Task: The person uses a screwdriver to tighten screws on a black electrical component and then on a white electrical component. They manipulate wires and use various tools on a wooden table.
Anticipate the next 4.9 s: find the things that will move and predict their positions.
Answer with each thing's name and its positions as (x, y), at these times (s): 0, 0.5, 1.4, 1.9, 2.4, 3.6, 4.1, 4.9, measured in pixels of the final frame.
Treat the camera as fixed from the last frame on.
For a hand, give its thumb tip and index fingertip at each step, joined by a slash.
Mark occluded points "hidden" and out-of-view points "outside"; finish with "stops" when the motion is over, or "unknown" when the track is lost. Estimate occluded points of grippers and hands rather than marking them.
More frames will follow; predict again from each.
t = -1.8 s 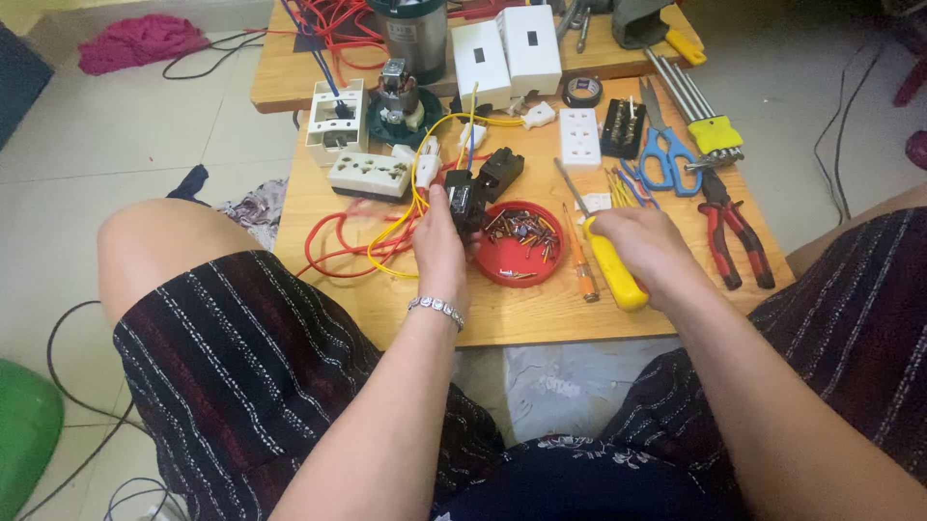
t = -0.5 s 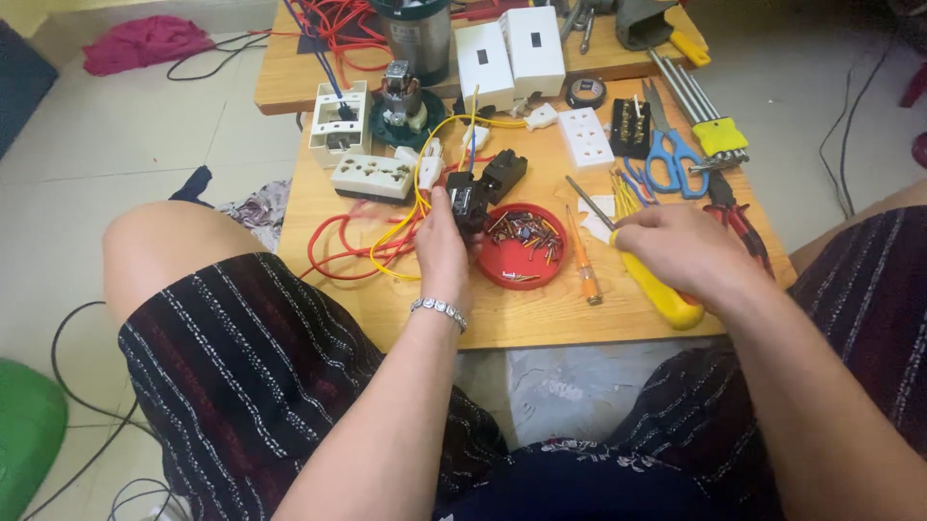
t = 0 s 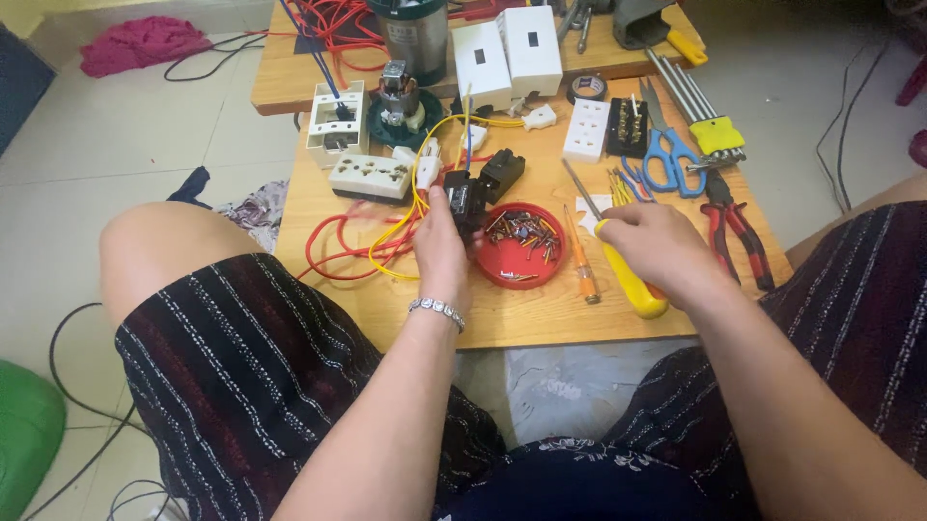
black electrical component with blue and yellow wires: (463, 201) (444, 196) (452, 194) (466, 193) (460, 192) (485, 205) stops
large yellow and orange screwdriver: (608, 239) (565, 279) (573, 285) (576, 279) (579, 268) (613, 301) (598, 299) (590, 295)
left hand: (431, 188)/(461, 203) (408, 182)/(435, 198) (425, 182)/(440, 196) (455, 180)/(453, 181) (459, 184)/(456, 181) (477, 187)/(476, 192) (478, 190)/(477, 194) (484, 190)/(479, 185)
right hand: (605, 233)/(606, 220) (555, 272)/(546, 276) (566, 284)/(554, 288) (559, 278)/(553, 285) (552, 262)/(551, 271) (535, 280)/(542, 280) (541, 279)/(535, 297) (522, 267)/(515, 285)

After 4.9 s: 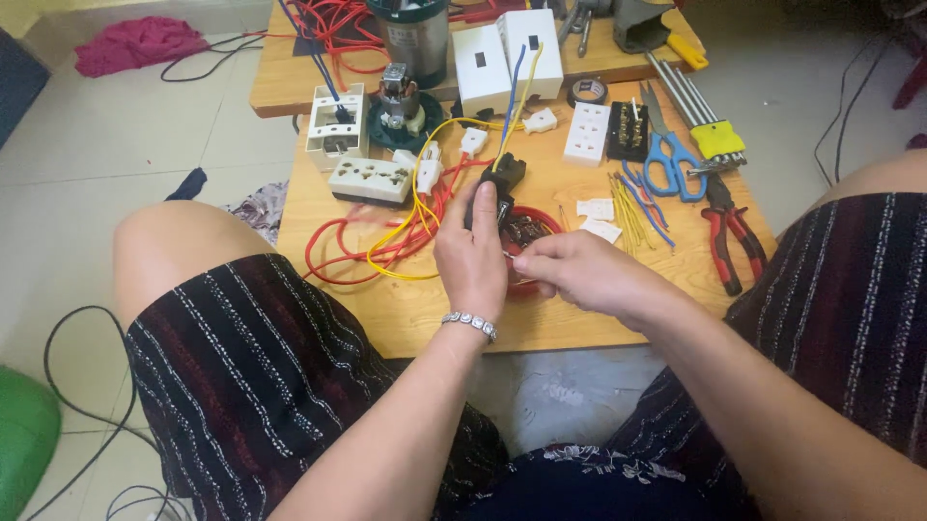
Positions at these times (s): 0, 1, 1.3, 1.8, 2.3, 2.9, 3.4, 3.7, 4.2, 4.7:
black electrical component with blue and yellow wires: (494, 201) (468, 205) (446, 207) (455, 205) (470, 203) (482, 199) (493, 208) (492, 202) (481, 203) (456, 208)
large yellow and orange screwdriver: (594, 292) (582, 291) (587, 286) (587, 288) (589, 287) (610, 293) (612, 295) (611, 293) (598, 288) (586, 290)
left hand: (488, 186)/(482, 182) (458, 182)/(462, 196) (409, 186)/(444, 198) (415, 183)/(452, 199) (437, 171)/(464, 192) (488, 180)/(484, 190) (494, 184)/(491, 207) (496, 181)/(483, 187) (483, 180)/(483, 194) (417, 183)/(458, 202)
right hand: (526, 264)/(519, 283) (537, 285)/(528, 280) (549, 278)/(533, 273) (546, 278)/(535, 274) (547, 276)/(538, 274) (548, 270)/(538, 274) (552, 271)/(541, 279) (548, 266)/(541, 282) (541, 268)/(536, 287) (542, 269)/(533, 285)

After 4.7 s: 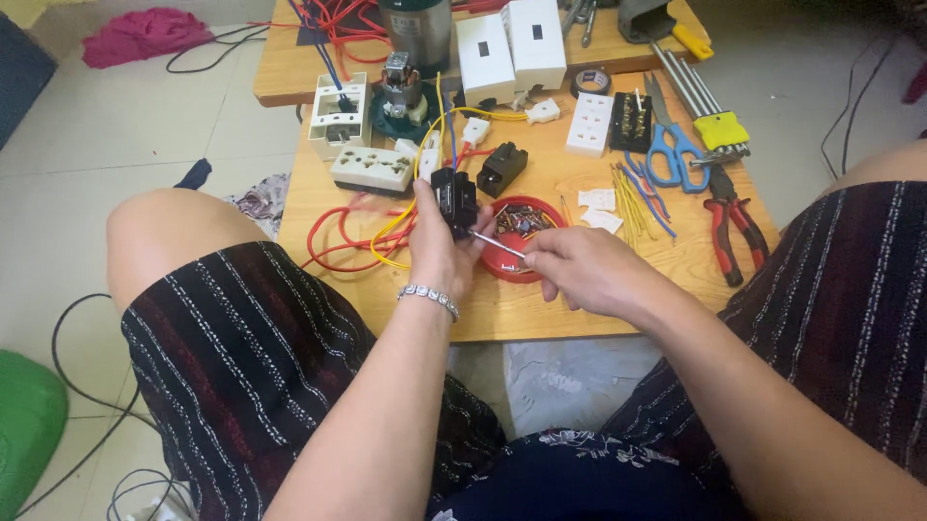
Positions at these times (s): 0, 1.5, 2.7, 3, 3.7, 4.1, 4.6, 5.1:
black electrical component with blue and yellow wires: (455, 201) (482, 195) (490, 199) (495, 199) (499, 198) (496, 198) (491, 178) (495, 187)
large yellow and orange screwdriver: (582, 282) (608, 286) (615, 293) (598, 282) (598, 284) (616, 295) (586, 283) (593, 315)
left hand: (415, 175)/(457, 195) (480, 175)/(481, 189) (488, 181)/(483, 186) (489, 178)/(483, 182) (499, 180)/(486, 181) (491, 181)/(484, 183) (494, 160)/(482, 159) (500, 180)/(493, 176)
right hand: (538, 261)/(529, 277) (529, 256)/(528, 263) (514, 260)/(513, 257) (523, 253)/(517, 267) (525, 251)/(515, 266) (512, 260)/(528, 268) (513, 241)/(504, 244) (506, 243)/(524, 257)

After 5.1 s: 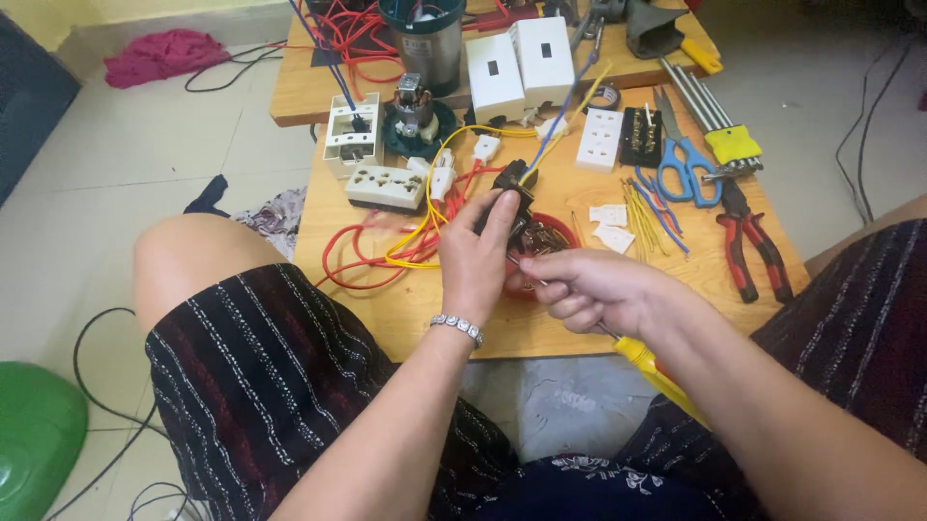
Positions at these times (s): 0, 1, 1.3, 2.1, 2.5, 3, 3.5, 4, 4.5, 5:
black electrical component with blue and yellow wires: (510, 205) (495, 198) (497, 199) (466, 210) (474, 210) (485, 208) (499, 210) (502, 226) (503, 220) (498, 213)
large yellow and orange screwdriver: (611, 334) (589, 324) (595, 342) (606, 321) (607, 302) (595, 304) (630, 273) (654, 269) (658, 272) (657, 260)
left hand: (516, 199)/(508, 194) (493, 184)/(490, 183) (496, 184)/(498, 183) (443, 184)/(468, 200) (440, 192)/(479, 200) (453, 183)/(487, 206) (469, 184)/(498, 204) (496, 185)/(501, 201) (515, 202)/(503, 202) (506, 194)/(490, 195)
right hand: (521, 262)/(540, 275) (522, 263)/(513, 285) (516, 262)/(520, 282) (534, 277)/(536, 289) (550, 246)/(550, 258) (540, 245)/(537, 256) (582, 224)/(579, 216) (637, 229)/(631, 201) (639, 231)/(637, 210) (619, 216)/(617, 204)

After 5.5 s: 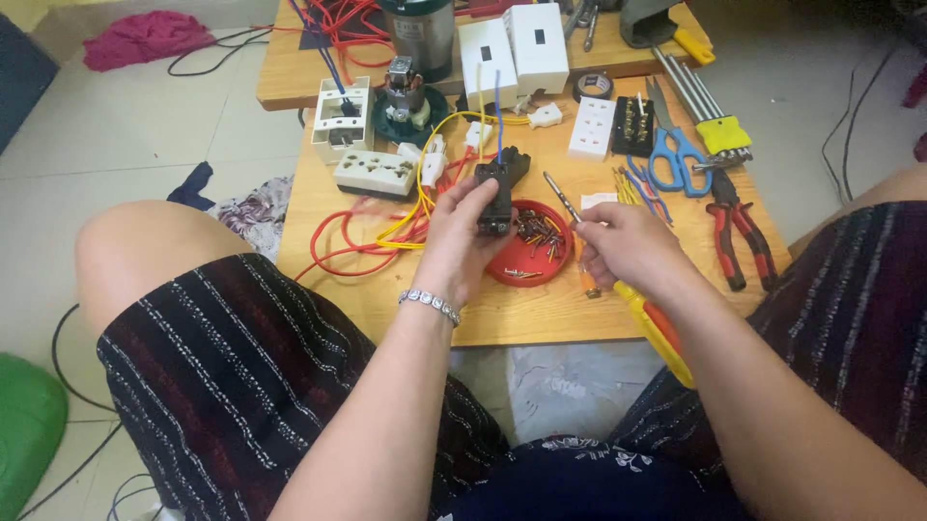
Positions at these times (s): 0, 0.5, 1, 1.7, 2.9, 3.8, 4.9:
black electrical component with blue and yellow wires: (494, 198) (457, 186) (454, 202) (454, 204) (458, 196) (445, 196) (443, 188)
large yellow and orange screwdriver: (617, 279) (604, 301) (577, 293) (547, 281) (556, 286) (546, 283) (543, 277)
left hand: (492, 177)/(472, 178) (476, 198)/(447, 165) (475, 209)/(445, 181) (466, 206)/(450, 184) (472, 215)/(450, 174) (460, 211)/(437, 176) (465, 209)/(438, 172)
right hand: (585, 226)/(584, 222) (587, 285)/(570, 251) (555, 303)/(541, 258) (535, 298)/(520, 240) (565, 293)/(529, 251) (568, 310)/(548, 299) (563, 294)/(544, 282)

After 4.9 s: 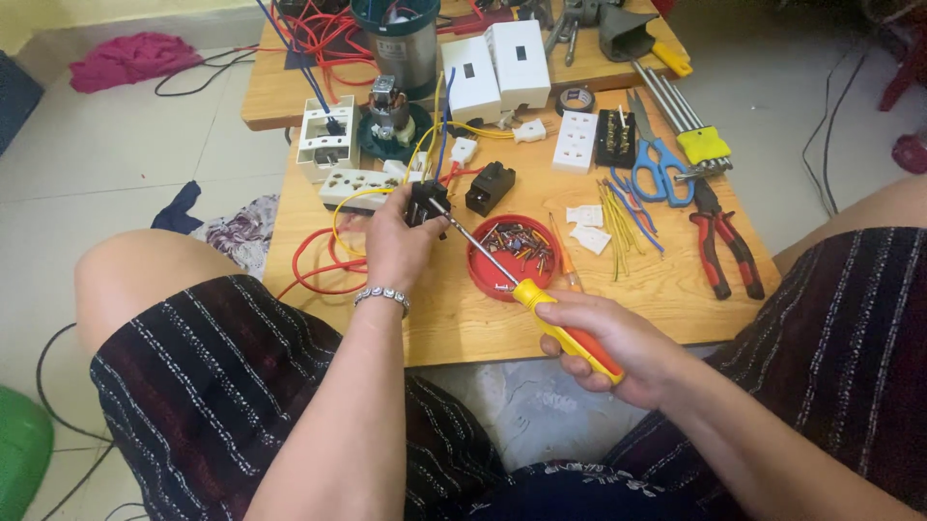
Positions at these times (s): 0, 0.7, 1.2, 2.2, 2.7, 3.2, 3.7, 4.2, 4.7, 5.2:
black electrical component with blue and yellow wires: (427, 204) (422, 206) (419, 205) (420, 203) (417, 203) (419, 203) (415, 203) (469, 212) (520, 240) (519, 257)
large yellow and orange screwdriver: (526, 289) (531, 279) (531, 273) (533, 271) (532, 268) (538, 267) (543, 274) (581, 227) (566, 225) (547, 231)
left hand: (450, 224)/(422, 189) (447, 226)/(418, 193) (445, 226)/(415, 195) (444, 222)/(412, 190) (445, 222)/(413, 192) (445, 223)/(411, 193) (446, 225)/(414, 193) (485, 217)/(450, 177) (529, 234)/(503, 201) (508, 213)/(501, 210)
right hand: (545, 306)/(528, 294) (546, 317)/(541, 273) (550, 326)/(543, 260) (554, 295)/(554, 272) (557, 294)/(550, 267) (561, 288)/(553, 262) (558, 314)/(558, 273) (551, 258)/(556, 239) (540, 246)/(539, 233) (525, 247)/(530, 249)

